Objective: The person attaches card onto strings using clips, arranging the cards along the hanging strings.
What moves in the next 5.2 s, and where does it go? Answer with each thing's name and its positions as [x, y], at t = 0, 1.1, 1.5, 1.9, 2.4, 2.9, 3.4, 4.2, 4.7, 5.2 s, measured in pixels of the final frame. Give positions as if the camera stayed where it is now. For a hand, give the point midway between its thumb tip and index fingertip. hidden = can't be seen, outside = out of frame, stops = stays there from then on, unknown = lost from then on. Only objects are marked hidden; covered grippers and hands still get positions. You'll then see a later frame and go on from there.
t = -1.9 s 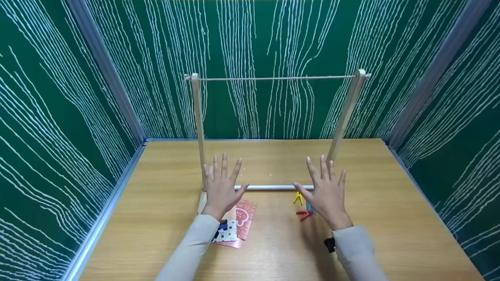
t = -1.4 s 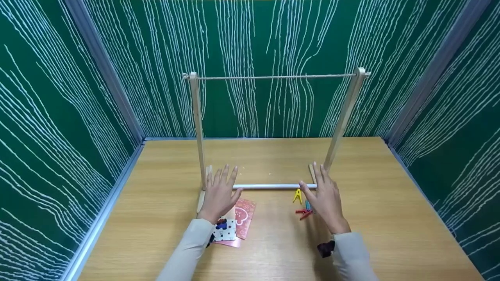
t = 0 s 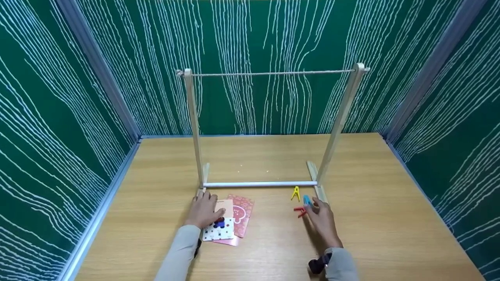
peach and polka-dot panda card: [220, 221] [220, 221] [220, 220] [221, 219] [225, 215] [242, 206] [255, 196] [272, 179] [282, 166] [289, 155]
blue clothespin: [307, 201] [308, 202] [308, 202] [310, 202] [312, 197] [313, 190] [315, 185] [317, 168] [317, 154] [320, 140]
left hand: [231, 203] [229, 206] [229, 206] [229, 202] [232, 195] [246, 184] [255, 177] [272, 161] [281, 148] [286, 136]
right hand: [320, 201] [317, 204] [317, 205] [320, 203] [324, 195] [325, 185] [326, 177] [331, 160] [331, 147] [336, 133]

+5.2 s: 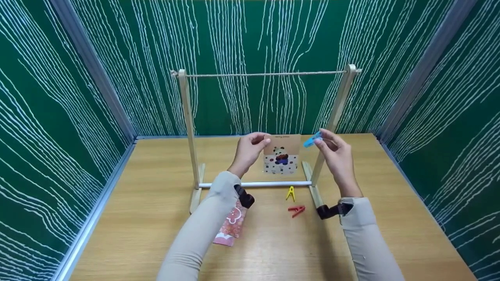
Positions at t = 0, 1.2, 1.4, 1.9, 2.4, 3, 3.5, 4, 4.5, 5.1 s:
peach and polka-dot panda card: [281, 155] [297, 119] [299, 115] [302, 105] [305, 101] stops
blue clothespin: [312, 140] [323, 102] [324, 98] [327, 86] [330, 77] [331, 69] [326, 70] [324, 74] stops
left hand: [280, 137] [294, 100] [296, 95] [299, 85] [304, 81] [304, 79] [306, 78] [309, 80] stops
right hand: [329, 133] [342, 96] [344, 91] [346, 81] [351, 72] [349, 62] [344, 61] [340, 64] [338, 66] [337, 67]

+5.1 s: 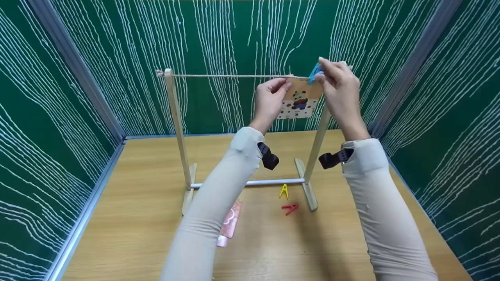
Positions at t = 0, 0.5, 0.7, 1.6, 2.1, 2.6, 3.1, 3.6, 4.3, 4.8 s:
left hand: [301, 80] [300, 80] [300, 80] [295, 82] [283, 92] [268, 108] [258, 129] [250, 150] [234, 172] [230, 186]
right hand: [328, 64] [330, 63] [330, 63] [334, 68] [336, 81] [332, 103] [328, 128] [325, 149] [316, 177] [312, 192]

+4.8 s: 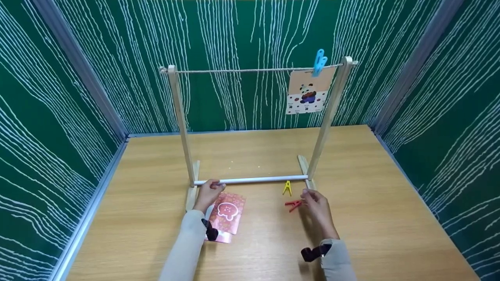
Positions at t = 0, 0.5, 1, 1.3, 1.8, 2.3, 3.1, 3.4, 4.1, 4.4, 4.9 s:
left hand: [233, 183] [230, 190] [232, 194] [234, 195] [234, 196] [234, 197] stops
right hand: [314, 189] [310, 202] [304, 203] stops

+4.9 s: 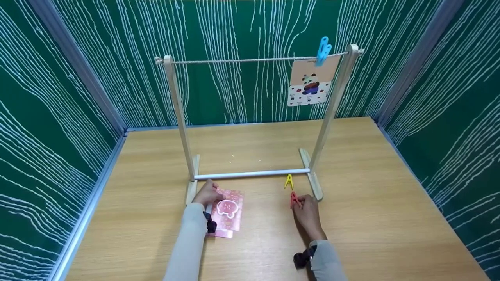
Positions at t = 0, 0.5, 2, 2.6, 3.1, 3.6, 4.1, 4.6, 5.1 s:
red bear card: [227, 209] [227, 209] [227, 208] [225, 197] [233, 176] [242, 153] [249, 135] [256, 122] [263, 108]
red clothespin: [295, 200] [294, 199] [296, 199] [295, 192] [293, 180] [296, 160] [294, 137] [294, 117] [295, 95]
left hand: [231, 192] [232, 193] [232, 191] [228, 176] [233, 158] [241, 137] [248, 119] [253, 105] [260, 89]
right hand: [306, 200] [303, 200] [306, 200] [309, 187] [308, 172] [309, 152] [308, 131] [309, 110] [311, 88]

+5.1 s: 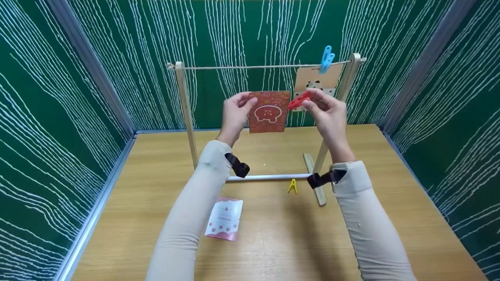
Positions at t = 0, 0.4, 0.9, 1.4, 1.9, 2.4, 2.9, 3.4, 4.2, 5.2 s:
red bear card: [268, 112] [272, 104] [273, 96] [275, 93] [275, 94] [274, 97] [274, 97] [275, 99] [277, 100] [275, 93]
red clothespin: [299, 101] [301, 81] [301, 65] [296, 60] [290, 62] [286, 67] [285, 71] [285, 72] [284, 72] [285, 66]
left hand: [266, 95] [269, 86] [271, 77] [272, 74] [273, 75] [274, 77] [275, 77] [275, 79] [273, 82] [261, 92]
right hand: [314, 94] [316, 76] [317, 59] [309, 53] [303, 51] [299, 56] [298, 60] [297, 60] [294, 63] [295, 64]

